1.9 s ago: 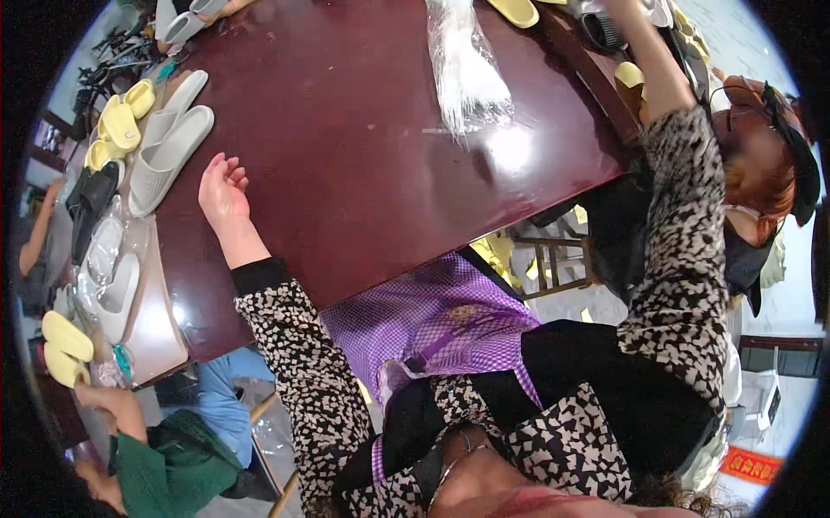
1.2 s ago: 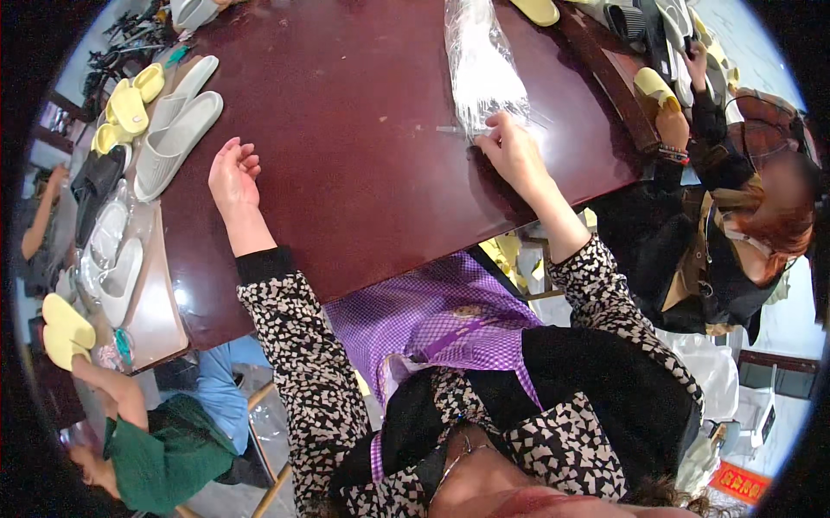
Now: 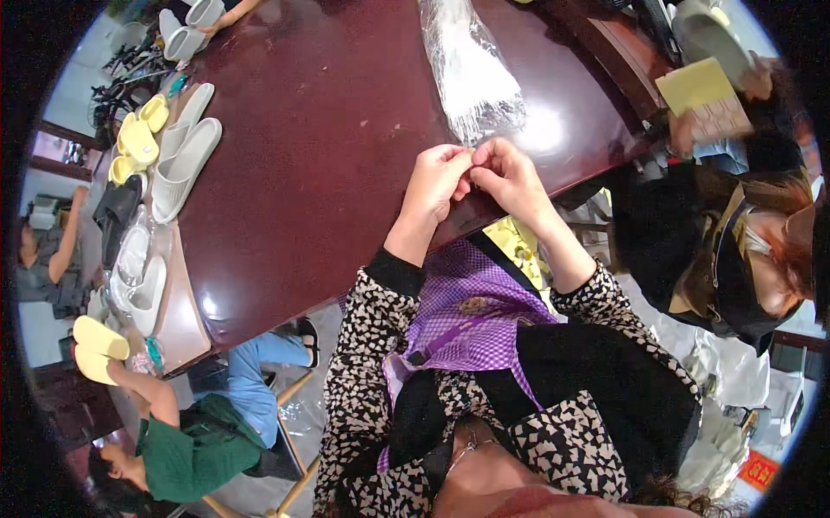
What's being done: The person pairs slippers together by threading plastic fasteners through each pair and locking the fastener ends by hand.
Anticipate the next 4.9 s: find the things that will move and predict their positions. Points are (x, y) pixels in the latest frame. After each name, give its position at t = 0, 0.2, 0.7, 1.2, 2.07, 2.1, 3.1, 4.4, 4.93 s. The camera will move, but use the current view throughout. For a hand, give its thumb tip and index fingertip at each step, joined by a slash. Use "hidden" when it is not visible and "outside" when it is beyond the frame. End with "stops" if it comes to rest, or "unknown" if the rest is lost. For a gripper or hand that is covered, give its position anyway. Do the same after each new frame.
thin clear plastic fastener: (472, 145) (464, 147) (456, 153) (422, 189) (373, 268) (359, 275) (332, 164) hidden hidden
left hand: (468, 152)/(473, 158) (458, 153)/(461, 157) (451, 185)/(454, 185) (406, 282)/(411, 275) (375, 334)/(379, 325) (374, 332)/(378, 322) (213, 419)/(90, 283) unknown
right hand: (474, 171)/(476, 162) (479, 160)/(478, 148) (465, 85)/(449, 67) unknown

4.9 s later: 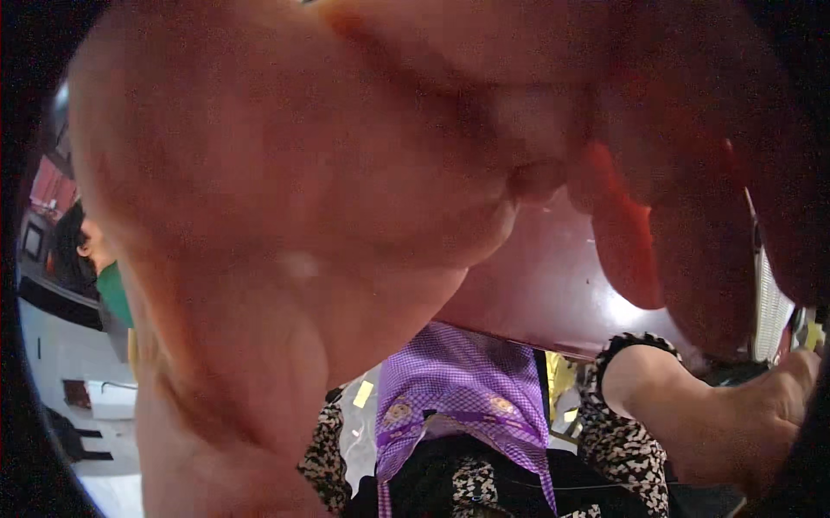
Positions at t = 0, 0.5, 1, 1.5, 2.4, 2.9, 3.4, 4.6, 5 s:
yellow slipper (left foot): hidden hidden (141, 189) (141, 189) (305, 178) (341, 219) (348, 206) (407, 237) (402, 235)
yellow slipper (right foot): hidden hidden (159, 158) (159, 158) (372, 191) (437, 201) (442, 193) (510, 230) (480, 234)
thin clear plastic fastener: hidden hidden (507, 189) (515, 177) (484, 210) (498, 200) (502, 210) (541, 151) (479, 140)

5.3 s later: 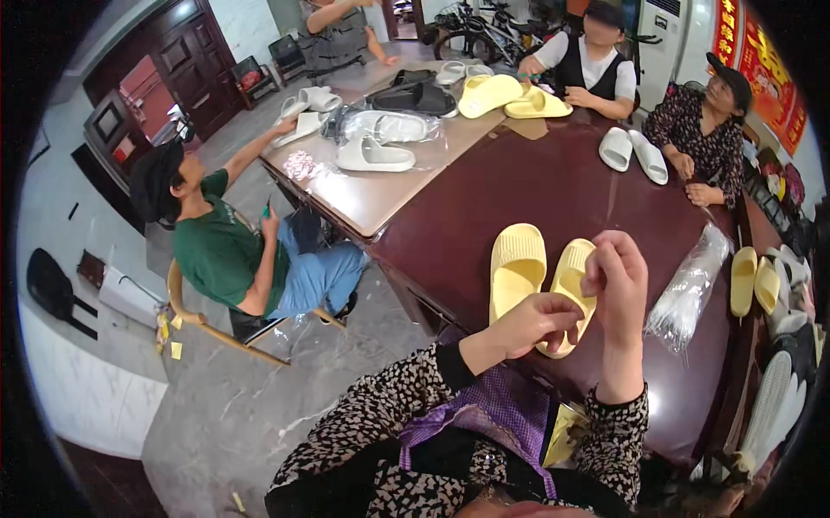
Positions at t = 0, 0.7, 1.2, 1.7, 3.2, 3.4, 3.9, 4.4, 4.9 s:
thin clear plastic fastener: (602, 246) (631, 295) (560, 369) (576, 329) (520, 220) (509, 218) (560, 205) (586, 226) (569, 228)
left hand: (575, 318)/(583, 316) (538, 350)/(540, 345) (522, 369)/(523, 365) (531, 332)/(529, 328) (528, 279)/(535, 273) (525, 281)/(533, 271) (536, 238)/(540, 227) (558, 230)/(561, 231) (556, 223)/(558, 225)
right hand: (602, 243)/(593, 244) (636, 286)/(630, 285) (589, 329)/(592, 332) (591, 305)/(594, 310) (529, 223)/(529, 221) (521, 223)/(521, 222) (562, 216)/(561, 217) (585, 234)/(582, 234) (573, 241)/(571, 239)

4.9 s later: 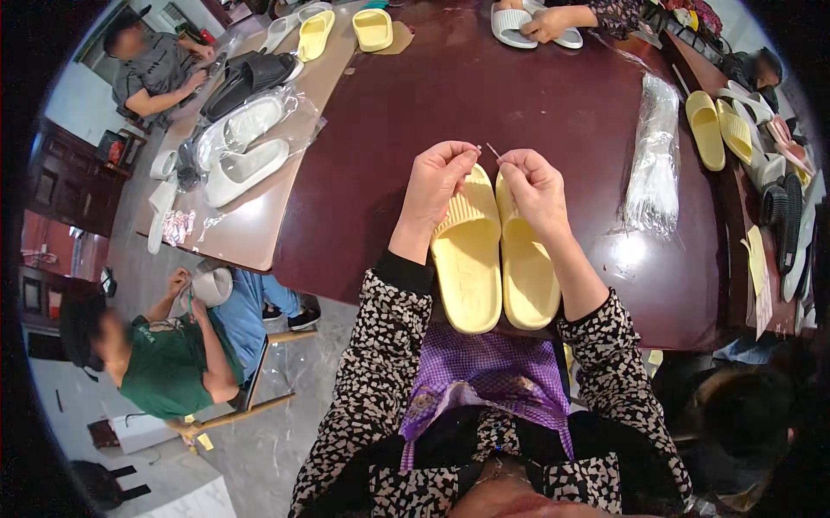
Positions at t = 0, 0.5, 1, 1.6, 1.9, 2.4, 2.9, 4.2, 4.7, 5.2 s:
yellow slipper (left foot): (467, 250) (467, 250) (467, 250) (467, 250) (467, 250) (467, 250) (467, 250) (467, 250) (469, 238) (670, 178)
yellow slipper (right foot): (528, 253) (528, 253) (528, 253) (528, 253) (528, 253) (528, 253) (528, 253) (509, 248) (529, 225) (711, 187)
thin clear plastic fastener: (493, 152) (485, 161) (484, 162) (483, 164) (484, 168) (486, 171) (492, 172) (458, 151) (460, 141) hidden
left hand: (473, 153)/(477, 154) (470, 157)/(475, 158) (469, 156)/(473, 158) (472, 160)/(476, 160) (476, 164)/(480, 164) (478, 169)/(481, 169) (483, 172)/(488, 172) (430, 140)/(436, 145) (417, 140)/(423, 137) (396, 144)/(402, 142)
right hand: (505, 166)/(501, 165) (498, 172)/(496, 171) (498, 173)/(494, 172) (495, 173)/(492, 172) (494, 175)/(492, 173) (496, 174)/(493, 176) (500, 176)/(498, 175) (510, 229)/(518, 225) (500, 216)/(509, 222) (701, 162)/(699, 160)

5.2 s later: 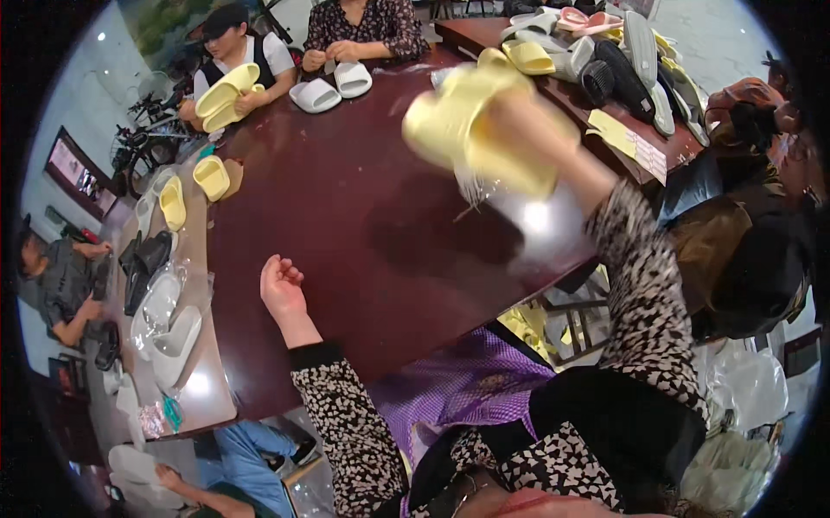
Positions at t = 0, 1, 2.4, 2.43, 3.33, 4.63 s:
thin clear plastic fastener: hidden hidden (475, 281) (465, 280) (321, 356) (328, 329)
left hand: (270, 259)/(274, 255) (277, 252)/(280, 249) (462, 297)/(468, 289) (453, 297)/(459, 290) (282, 403)/(281, 391) (344, 331)/(340, 318)
right hand: (497, 105)/(497, 105) (536, 174)/(534, 163) (505, 285)/(499, 278) (501, 275)/(494, 268) (381, 284)/(364, 280) (367, 316)/(358, 318)

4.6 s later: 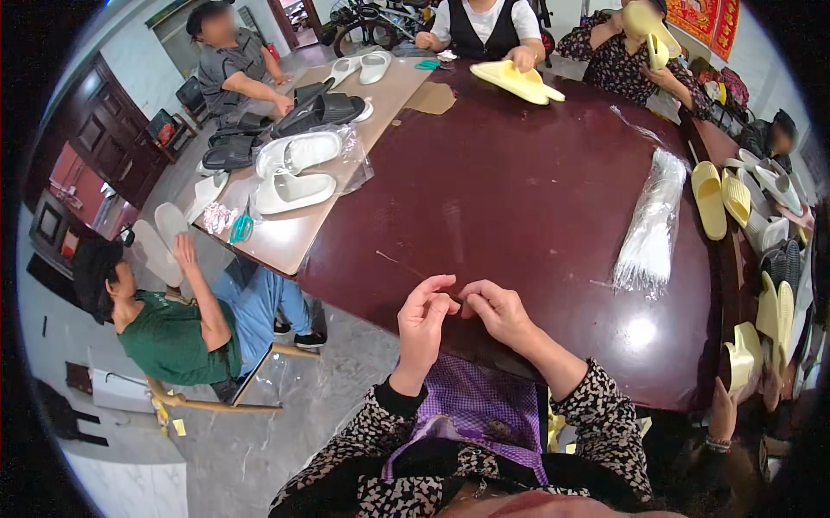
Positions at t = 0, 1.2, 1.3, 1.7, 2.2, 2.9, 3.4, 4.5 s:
thin clear plastic fastener: (434, 282) (480, 252) (482, 253) (483, 258) (486, 252) (492, 255) (502, 252) (532, 232)
pair of white slippers: (163, 242) (163, 242) (163, 242) (163, 242) (163, 242) (163, 242) (163, 242) (411, 249)
left hand: (446, 295)/(452, 283) (465, 320)/(462, 316) (462, 316)/(458, 313) (464, 322)/(459, 317) (455, 319)/(455, 304) (423, 314)/(424, 306) (325, 319)/(322, 308) (406, 231)/(391, 229)
right hand: (471, 299)/(463, 294) (493, 274)/(482, 281) (491, 274)/(481, 281) (493, 278)/(484, 285) (495, 272)/(485, 280) (498, 271)/(488, 278) (504, 262)/(494, 267) (535, 241)/(522, 245)

